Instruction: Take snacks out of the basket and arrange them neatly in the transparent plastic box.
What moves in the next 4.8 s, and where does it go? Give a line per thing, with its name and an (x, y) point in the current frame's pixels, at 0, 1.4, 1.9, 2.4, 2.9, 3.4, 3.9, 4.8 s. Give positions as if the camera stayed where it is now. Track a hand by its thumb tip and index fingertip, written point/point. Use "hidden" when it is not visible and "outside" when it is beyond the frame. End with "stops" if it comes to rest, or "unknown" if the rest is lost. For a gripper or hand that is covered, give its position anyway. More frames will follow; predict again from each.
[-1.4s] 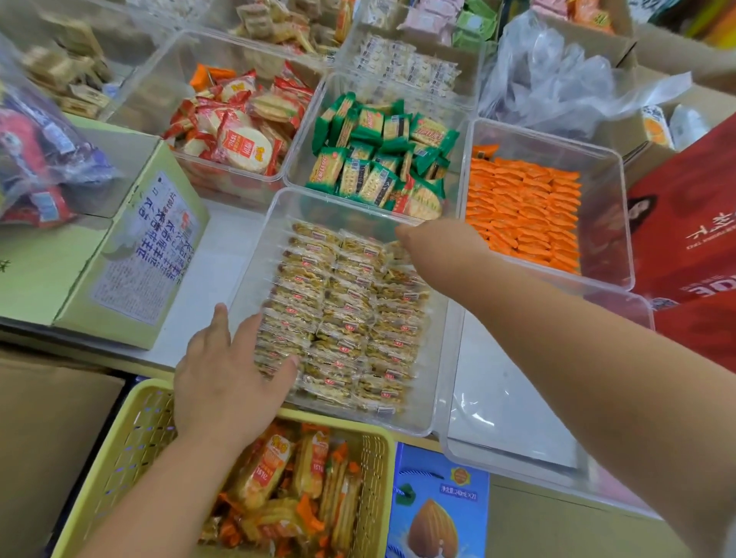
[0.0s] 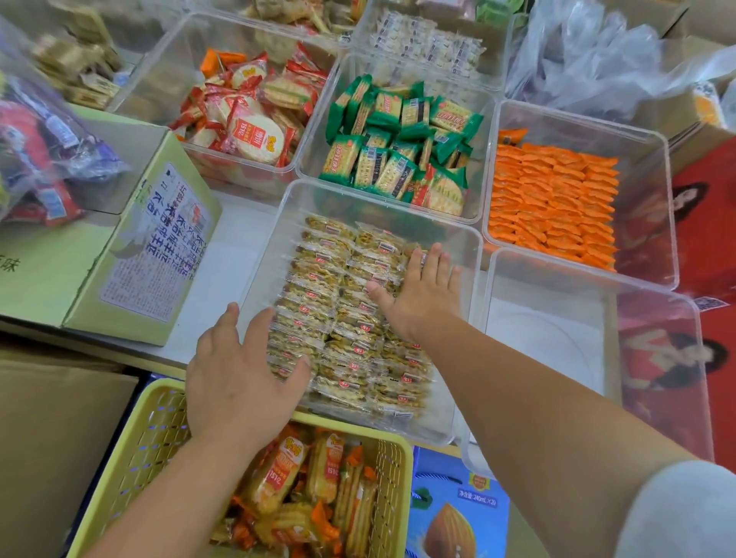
left hand: (303, 357)/(265, 316) outside outside outside outside outside outside unknown
right hand: (372, 279)/(420, 248) outside outside outside outside outside outside outside

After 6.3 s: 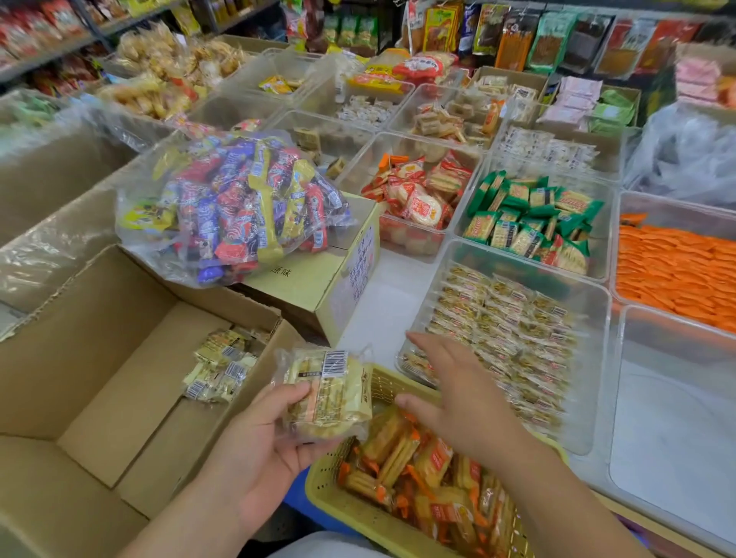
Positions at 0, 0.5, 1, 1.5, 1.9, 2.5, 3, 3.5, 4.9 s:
cream wrapped cracker packet: (328, 391) (397, 369) (358, 406) (420, 328) (424, 348) (427, 356) (419, 357) hidden hidden
cream wrapped cracker packet: (322, 426) (318, 404) (304, 402) (329, 400) (316, 396) (326, 395) (331, 393) (382, 383) hidden
left hand: (311, 392)/(321, 380) (300, 369)/(321, 371) (339, 400)/(321, 366) (315, 385)/(309, 372) (295, 380)/(301, 368) (309, 385)/(309, 366) (311, 379)/(319, 366) (373, 362)/(383, 356) (346, 369)/(341, 342)
right hand: (396, 393)/(406, 327) (414, 365)/(393, 354) (340, 470)/(367, 359) (432, 347)/(425, 317) (431, 346)/(432, 349) (423, 373)/(424, 334) (419, 362)/(425, 337) (397, 424)/(383, 361) (398, 323)/(407, 299)

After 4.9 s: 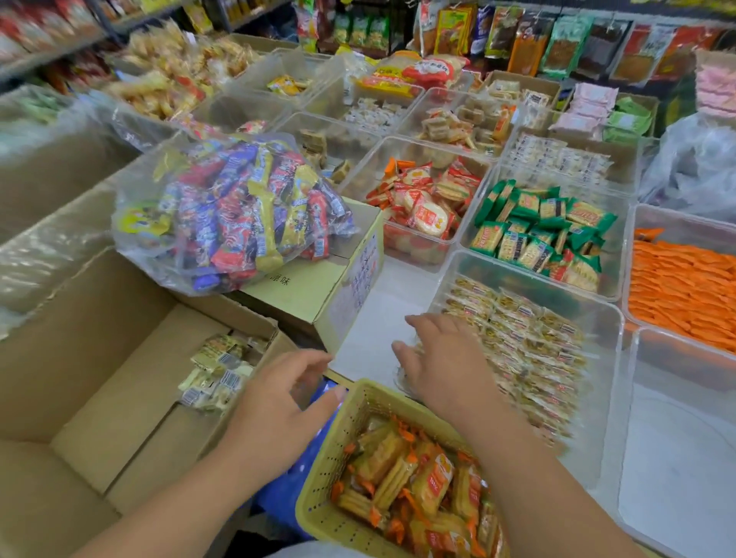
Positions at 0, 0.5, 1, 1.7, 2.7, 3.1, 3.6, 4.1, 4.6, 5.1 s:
cream wrapped cracker packet: (219, 352) (219, 352) (228, 354) (233, 352) (218, 348) (134, 371) (224, 407) (345, 428) (416, 369) (445, 337)
cream wrapped cracker packet: (198, 389) (198, 389) (198, 389) hidden (205, 384) (105, 413) (176, 473) (314, 466) (349, 432) (327, 399)
left hand: (340, 389)/(336, 361) (177, 381)/(163, 377) (219, 345)/(204, 362) (243, 385)/(228, 348) (208, 344)/(210, 347) (121, 361)/(115, 352) (121, 397)/(207, 399) (315, 390)/(326, 395) (322, 347)/(355, 374) (304, 372)/(321, 358)
right hand: (397, 340)/(407, 314) (208, 425)/(220, 403) (201, 420)/(217, 405) (199, 420)/(216, 402) (204, 422)/(216, 402) (188, 431)/(208, 345) (251, 431)/(242, 409) (377, 431)/(383, 378) (442, 397)/(432, 371) (450, 339)/(451, 335)

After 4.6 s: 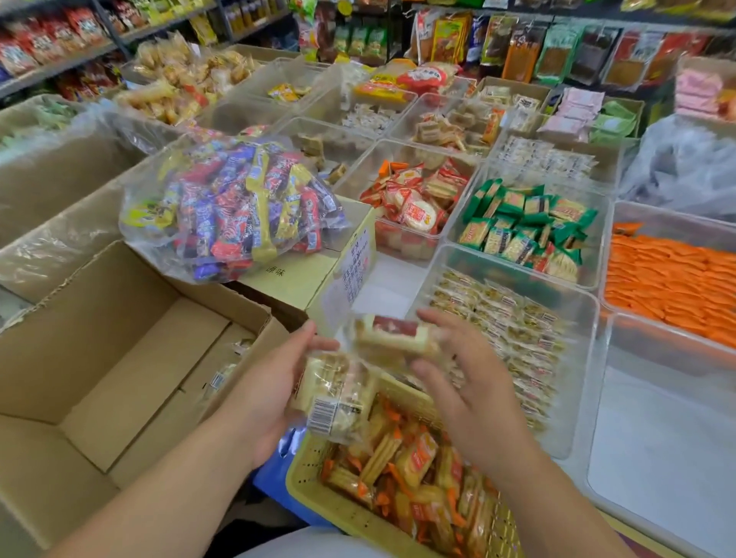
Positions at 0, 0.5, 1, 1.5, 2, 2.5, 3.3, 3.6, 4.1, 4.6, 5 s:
cream wrapped cracker packet: (393, 338) (431, 323) hidden hidden hidden hidden hidden hidden hidden hidden hidden
cream wrapped cracker packet: (335, 397) (317, 374) (340, 360) (393, 373) (450, 320) (442, 303) hidden hidden hidden hidden hidden
cream wrapped cracker packet: hidden hidden hidden hidden hidden hidden hidden hidden (242, 396) (221, 402) (165, 402)
cream wrapped cracker packet: hidden hidden hidden hidden hidden hidden hidden hidden (242, 382) (220, 388) (156, 390)
left hand: (311, 322)/(342, 348) (296, 348)/(311, 335) (321, 352)/(331, 331) (382, 351)/(389, 341) (449, 358)/(462, 322) (412, 370)/(380, 328) (285, 342)/(283, 328) (205, 368)/(191, 361) (250, 378)/(238, 364) (234, 394)/(221, 378) (167, 392)/(167, 376)
right hand: (415, 361)/(407, 339) (435, 325)/(437, 321) (375, 374)/(366, 318) (418, 354)/(407, 358) (459, 306)/(450, 299) (446, 306)/(441, 284) (339, 317)/(351, 288) (222, 391)/(220, 363) (221, 385)/(221, 375) (223, 386)/(223, 376) (221, 391)/(218, 366)

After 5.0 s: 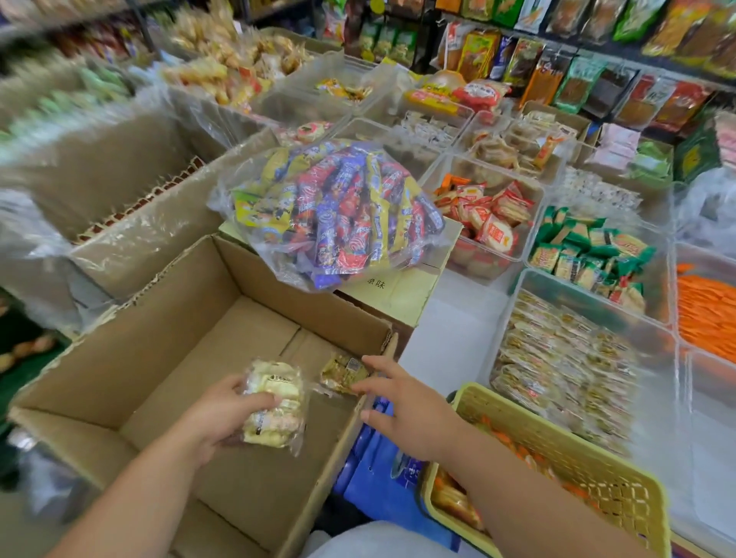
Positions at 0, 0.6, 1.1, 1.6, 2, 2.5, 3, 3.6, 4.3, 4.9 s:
cream wrapped cracker packet: (276, 414) (486, 402) (598, 360) (613, 389) (615, 390) (591, 333) (534, 325) (524, 330) hidden hidden
cream wrapped cracker packet: (274, 403) (471, 460) (499, 418) (498, 410) (543, 423) (534, 385) (489, 369) (481, 367) (537, 401) (584, 421)
cream wrapped cracker packet: hidden (485, 476) (507, 436) (503, 427) (550, 438) (541, 400) (494, 382) (486, 380) (544, 415) (556, 398)
left hand: (282, 405)/(270, 386) (497, 468)/(462, 394) (511, 407)/(494, 388) (506, 385)/(478, 357) (550, 397)/(532, 368) (533, 366)/(524, 340) (494, 351)/(466, 332) (471, 360)/(464, 341) (545, 364)/(538, 364) (596, 407)/(550, 385)
right hand: (359, 410)/(346, 382) (519, 386)/(484, 370) (616, 369)/(624, 351) (649, 383)/(653, 364) (609, 385)/(623, 380) (585, 343)/(591, 320) (531, 319)/(528, 312) (530, 331)/(524, 316) (539, 434)/(548, 379) (626, 412)/(603, 406)

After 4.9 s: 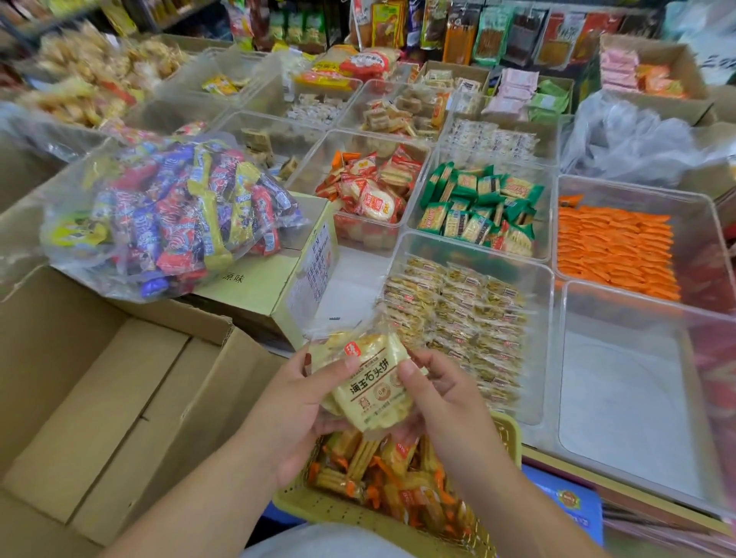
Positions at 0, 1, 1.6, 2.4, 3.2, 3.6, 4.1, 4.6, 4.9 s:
cream wrapped cracker packet: (370, 380) (425, 315) (400, 276) hidden hidden hidden hidden hidden hidden
cream wrapped cracker packet: (339, 362) (365, 315) (309, 332) (391, 291) (406, 269) hidden hidden hidden hidden
cream wrapped cracker packet: (207, 352) (207, 352) (207, 352) hidden hidden hidden (233, 383) (191, 359) (175, 354)
left hand: (369, 364)/(358, 349) (376, 341)/(363, 303) (285, 320)/(312, 318) (357, 289)/(371, 303) (380, 347)/(358, 325) (233, 331)/(239, 324) (221, 379)/(206, 378) (196, 372)/(184, 369) (159, 375)/(163, 361)
right hand: (399, 363)/(391, 360) (429, 301)/(435, 286) (390, 273)/(401, 265) (397, 308)/(388, 277) (399, 269)/(406, 255) (319, 294)/(327, 267) (210, 384)/(198, 357) (201, 385)/(197, 349) (194, 343)/(203, 333)

